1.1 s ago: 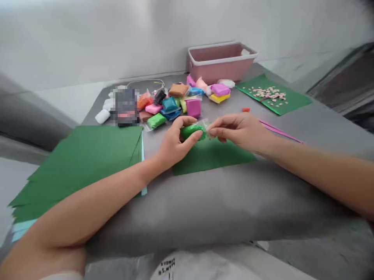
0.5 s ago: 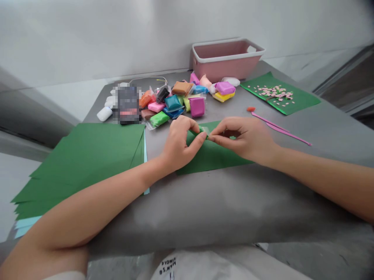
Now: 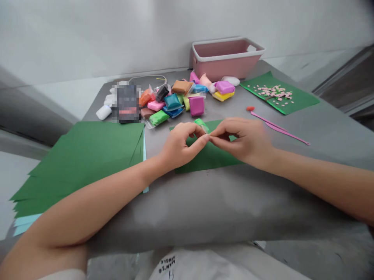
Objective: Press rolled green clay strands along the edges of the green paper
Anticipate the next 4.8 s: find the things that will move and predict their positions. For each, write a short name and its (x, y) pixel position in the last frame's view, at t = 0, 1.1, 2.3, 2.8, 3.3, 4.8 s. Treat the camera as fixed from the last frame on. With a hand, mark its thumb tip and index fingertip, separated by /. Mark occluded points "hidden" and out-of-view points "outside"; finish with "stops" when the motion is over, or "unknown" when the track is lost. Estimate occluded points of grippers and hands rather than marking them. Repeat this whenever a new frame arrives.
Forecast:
green clay packet in clear bag: (200, 127) (198, 123) (201, 127) (202, 140) (200, 132) (201, 132)
left hand: (208, 135)/(201, 142) (196, 134)/(196, 140) (198, 137)/(196, 144) (197, 147)/(200, 134) (209, 135)/(200, 126) (214, 142)/(205, 128)
right hand: (208, 135)/(212, 142) (204, 134)/(201, 137) (212, 131)/(218, 137) (215, 135)/(217, 141) (207, 129)/(219, 128) (204, 134)/(208, 136)

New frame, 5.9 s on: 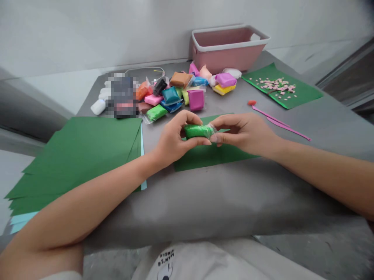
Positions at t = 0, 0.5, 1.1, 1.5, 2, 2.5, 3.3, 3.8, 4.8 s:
green clay packet in clear bag: (199, 131) (200, 124) (201, 134) (202, 126) (197, 126) (194, 125) (195, 126) (198, 129) (198, 129)
small piece of green clay: hidden hidden hidden (227, 113) (235, 116) (224, 112) (228, 113) (232, 114) (242, 116)
left hand: (217, 144)/(198, 129) (222, 134)/(193, 124) (227, 151)/(194, 133) (229, 140)/(193, 128) (211, 132)/(201, 120) (208, 129)/(197, 121) (209, 130)/(197, 123) (212, 138)/(207, 122) (210, 134)/(204, 123)
right hand: (202, 143)/(205, 139) (213, 119)/(213, 124) (203, 141)/(207, 139) (221, 115)/(228, 117) (216, 100)/(228, 112) (217, 100)/(219, 109) (214, 103)/(216, 113) (208, 119)/(211, 118) (210, 125)/(220, 122)

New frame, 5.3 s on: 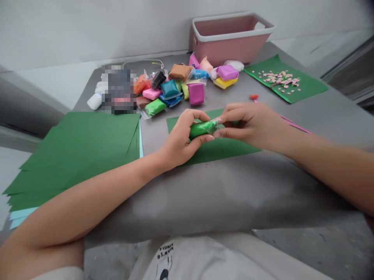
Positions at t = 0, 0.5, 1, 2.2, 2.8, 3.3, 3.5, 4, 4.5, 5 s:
green clay packet in clear bag: (203, 128) (201, 121) (198, 119) (201, 125) (199, 120) (199, 127) (200, 127) (204, 130) (207, 129) (207, 128)
small piece of green clay: (236, 110) (228, 110) (221, 110) hidden hidden (241, 113) (237, 122) (242, 121) (242, 111) (241, 114)
left hand: (211, 138)/(208, 123) (213, 129)/(201, 118) (213, 125)/(198, 117) (214, 134)/(204, 123) (211, 128)/(201, 115) (212, 131)/(198, 124) (217, 135)/(197, 126) (223, 129)/(209, 123) (225, 121)/(204, 124) (220, 116)/(200, 122)
right hand: (205, 133)/(211, 134) (213, 122)/(221, 124) (223, 102)/(219, 111) (206, 128)/(218, 133) (210, 120)/(222, 127) (213, 117)/(219, 120) (210, 131)/(214, 130) (212, 128)/(217, 128) (209, 116)/(214, 116) (210, 117)/(213, 121)

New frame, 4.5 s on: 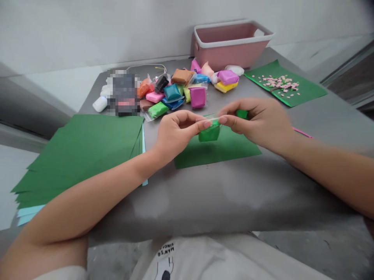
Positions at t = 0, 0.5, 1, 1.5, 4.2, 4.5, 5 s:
green clay packet in clear bag: (209, 131) (209, 130) (210, 132) (212, 135) (220, 93) stops
small piece of green clay: (242, 114) (241, 117) (239, 118) (235, 120) hidden hidden hidden
white clay packet: (100, 103) (100, 103) (100, 103) (100, 103) (100, 102) (98, 88) (102, 86)
left hand: (226, 124)/(205, 126) (221, 119)/(202, 125) (220, 123)/(208, 126) (228, 123)/(204, 128) (105, 109)/(96, 108) (96, 88)/(89, 86) (96, 65)/(93, 79)
right hand: (210, 119)/(215, 119) (211, 120)/(215, 124) (208, 121)/(213, 127) (205, 124)/(211, 128) (207, 90)/(206, 84) (179, 91)/(177, 88) (113, 95)/(113, 84)

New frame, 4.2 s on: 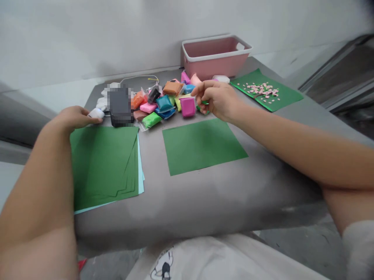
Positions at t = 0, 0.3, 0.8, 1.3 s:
white clay packet: (96, 114) (93, 102) (97, 101) (98, 98)
left hand: (101, 121)/(92, 120) (92, 102)/(85, 100) (92, 83)/(89, 94) (96, 83)/(93, 87)
right hand: (196, 101)/(194, 96) (171, 103)/(168, 101) (109, 108)/(108, 99) (106, 100)/(103, 96)

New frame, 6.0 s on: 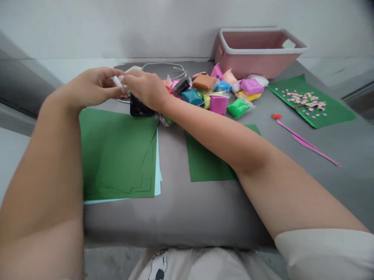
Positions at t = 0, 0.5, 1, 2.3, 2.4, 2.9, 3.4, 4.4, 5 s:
small piece of green clay: hidden hidden (218, 108) (232, 135) (224, 128) (228, 139) (227, 137) (224, 133) (221, 136)
white clay packet: (119, 83) (120, 93) (122, 104) stops
right hand: (126, 87)/(123, 90) (137, 80)/(129, 73) (205, 119)/(211, 110) (225, 136)/(215, 123) (223, 139)/(217, 109) (225, 138)/(217, 137) (233, 140)/(215, 132) (229, 137)/(211, 126) (220, 140)/(218, 141)

